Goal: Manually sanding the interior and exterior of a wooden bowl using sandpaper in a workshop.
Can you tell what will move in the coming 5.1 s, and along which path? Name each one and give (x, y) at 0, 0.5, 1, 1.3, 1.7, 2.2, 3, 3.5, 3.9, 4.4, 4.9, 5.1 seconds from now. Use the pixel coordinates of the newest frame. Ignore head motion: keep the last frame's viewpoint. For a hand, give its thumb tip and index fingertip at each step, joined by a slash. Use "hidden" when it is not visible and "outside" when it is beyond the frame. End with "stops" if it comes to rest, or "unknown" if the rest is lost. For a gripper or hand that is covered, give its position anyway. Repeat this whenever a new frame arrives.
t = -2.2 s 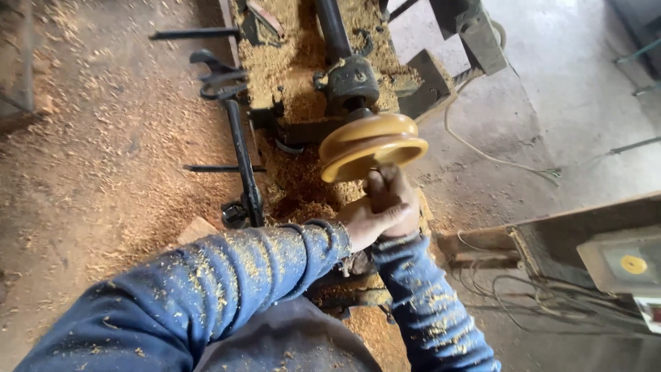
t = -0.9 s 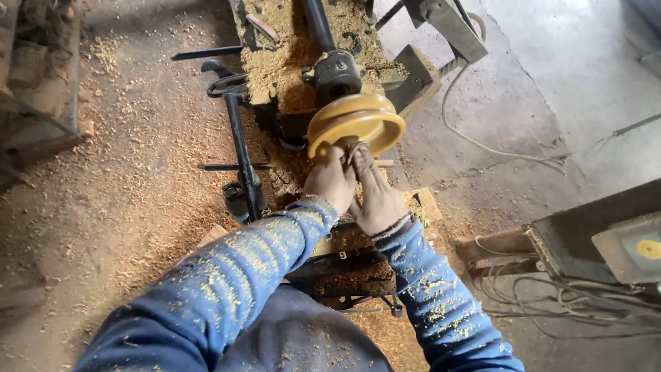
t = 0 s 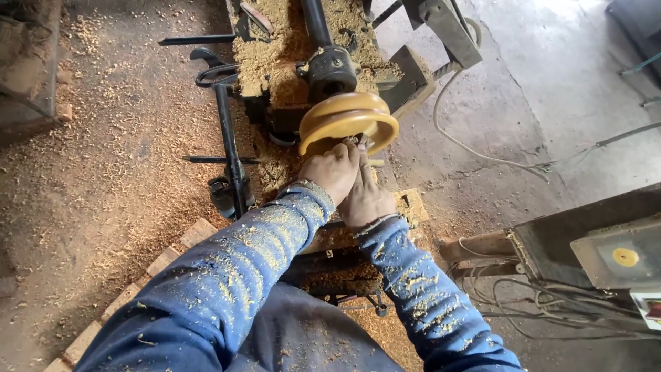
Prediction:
folded brown sanding cloth: (355, 141) (357, 141) (352, 145) (349, 142) stops
right hand: (349, 199)/(353, 163) (359, 191)/(358, 159) (352, 172)/(357, 148) (352, 168)/(357, 158) (351, 164)/(365, 170) (351, 166)/(362, 168) (351, 169)/(358, 165) (348, 169)/(355, 163) (351, 168)/(354, 168) (348, 175)/(354, 172) (347, 182)/(351, 175) (357, 182)/(358, 179)

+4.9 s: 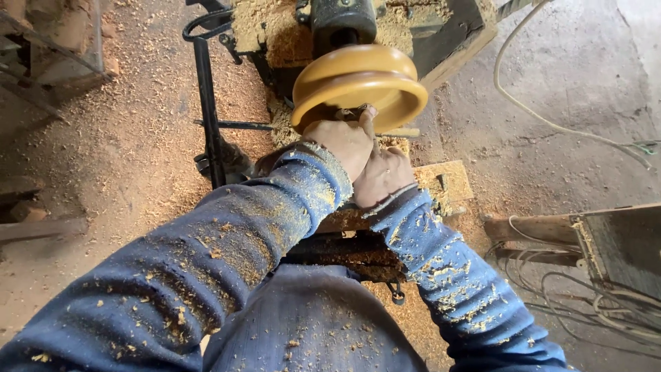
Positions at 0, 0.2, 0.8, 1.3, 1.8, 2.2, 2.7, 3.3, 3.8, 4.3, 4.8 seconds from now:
folded brown sanding cloth: (350, 114) (352, 113) (354, 112) (352, 111) (354, 111) (355, 111) (356, 112) (358, 110) (362, 109) (345, 151) (347, 160)
left hand: (361, 134)/(360, 113) (354, 142)/(361, 113) (355, 138)/(363, 114) (350, 137)/(359, 117) (354, 133)/(358, 117) (359, 132)/(362, 117) (355, 135)/(363, 114) (352, 138)/(360, 119) (358, 132)/(355, 119) (344, 197)/(358, 145) (337, 215)/(336, 156)
right hand: (358, 164)/(366, 154) (368, 166)/(372, 161) (352, 157)/(364, 146) (359, 152)/(370, 143) (375, 147)/(393, 145) (376, 143)/(386, 149) (384, 142)/(393, 146) (382, 131)/(390, 140) (388, 131)/(396, 138) (341, 210)/(340, 174) (339, 177)/(353, 151)

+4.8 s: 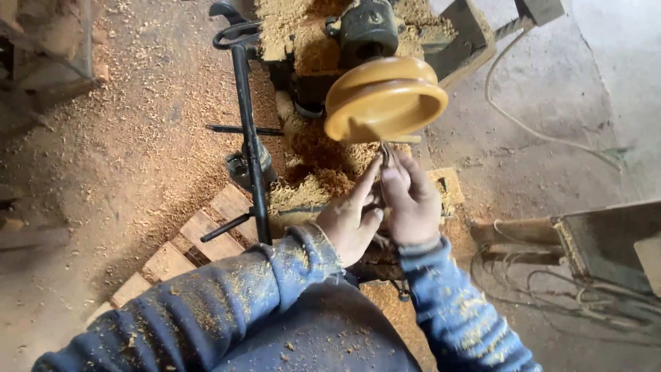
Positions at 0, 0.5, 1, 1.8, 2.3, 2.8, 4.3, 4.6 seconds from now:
folded brown sanding cloth: (385, 158) (368, 126) (359, 126) (366, 157) (352, 125) (353, 120) (350, 126) (353, 122)
left hand: (375, 208)/(376, 154) (315, 245)/(343, 232) (307, 215)/(327, 204) (363, 179)/(347, 177) (370, 150)/(345, 157) (387, 150)/(353, 161) (384, 144)/(353, 155) (391, 134)/(360, 145)
right hand: (378, 173)/(389, 151) (357, 130)/(370, 123) (348, 122)/(361, 118) (356, 168)/(369, 139) (344, 127)/(350, 119) (341, 123)/(349, 117) (344, 125)/(345, 118) (338, 117)/(342, 115)

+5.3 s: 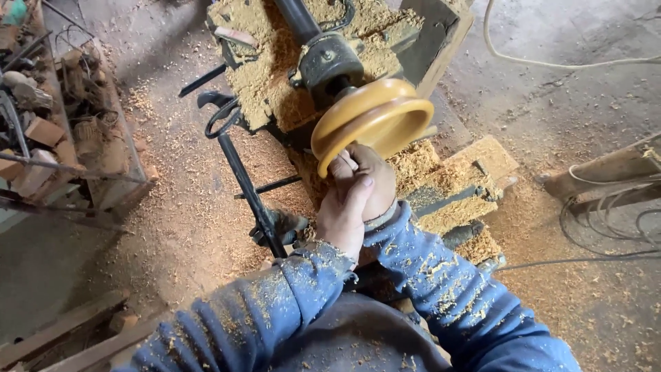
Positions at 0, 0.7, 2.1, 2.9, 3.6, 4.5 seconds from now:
folded brown sanding cloth: (346, 161) (357, 151) (369, 145) (346, 160) stops
left hand: (374, 170)/(360, 179) (386, 155)/(374, 170) (390, 151)/(382, 162) (365, 176)/(356, 181) (365, 179)/(354, 184) (371, 187)/(355, 182)
right hand: (330, 162)/(335, 158) (338, 158)/(344, 154) (342, 150)/(348, 148) (327, 156)/(333, 154) (335, 156)/(340, 152) (338, 155)/(341, 153)

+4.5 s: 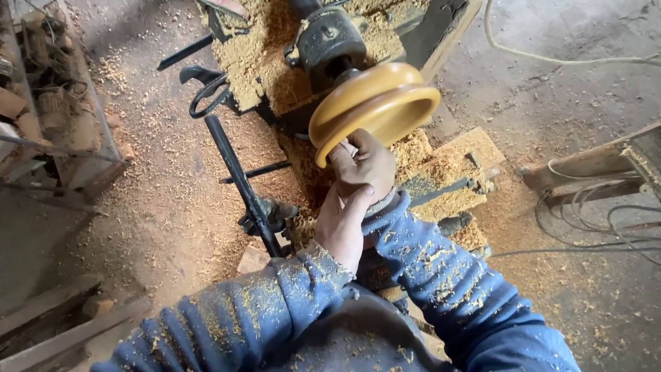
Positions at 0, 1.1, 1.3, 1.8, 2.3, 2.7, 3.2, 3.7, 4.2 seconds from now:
folded brown sanding cloth: (348, 149) (379, 200) (403, 231) (381, 295) (393, 257) (367, 222) (402, 234) (399, 270) (388, 238)
left hand: (372, 183)/(353, 176) (406, 213)/(385, 196) (392, 238)/(387, 231) (407, 286)/(404, 243) (411, 286)/(397, 203) (386, 223)/(385, 226) (401, 244)/(403, 232) (366, 223)/(378, 219) (404, 228)/(405, 222)
right hand: (335, 147)/(338, 145) (383, 147)/(377, 143) (440, 193)/(444, 168) (416, 317)/(401, 307) (394, 263)/(380, 239) (360, 245)/(377, 204) (417, 241)/(422, 212) (389, 295)/(403, 245) (369, 257)/(387, 211)

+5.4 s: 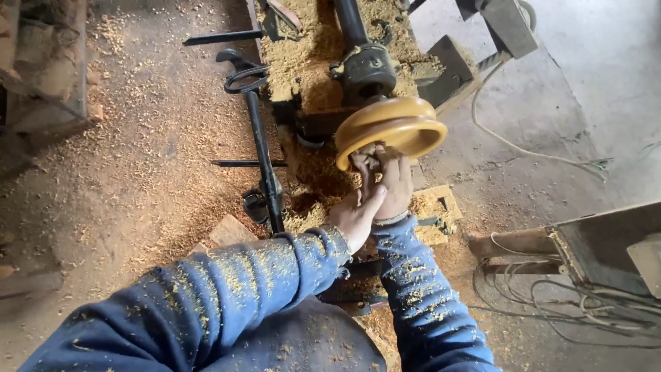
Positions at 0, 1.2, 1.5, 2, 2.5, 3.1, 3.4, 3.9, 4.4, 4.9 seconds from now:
folded brown sanding cloth: (368, 158) (399, 157) (411, 160) (412, 155) (418, 150) (415, 150) (412, 151) (413, 149) (416, 145) (414, 142)
left hand: (390, 185)/(371, 197) (407, 177)/(406, 168) (404, 173)/(403, 164) (410, 166)/(408, 161) (419, 165)/(420, 156) (413, 166)/(413, 153) (410, 165)/(410, 151) (414, 162)/(411, 150) stops
right hand: (359, 167)/(377, 149) (380, 187)/(386, 172) (387, 201)/(398, 181) (380, 204)/(388, 180) (387, 201)/(397, 176) (395, 203)/(398, 186) (394, 201)/(398, 184) (396, 198)/(397, 185) (401, 193)/(400, 174) (402, 196)/(400, 175)

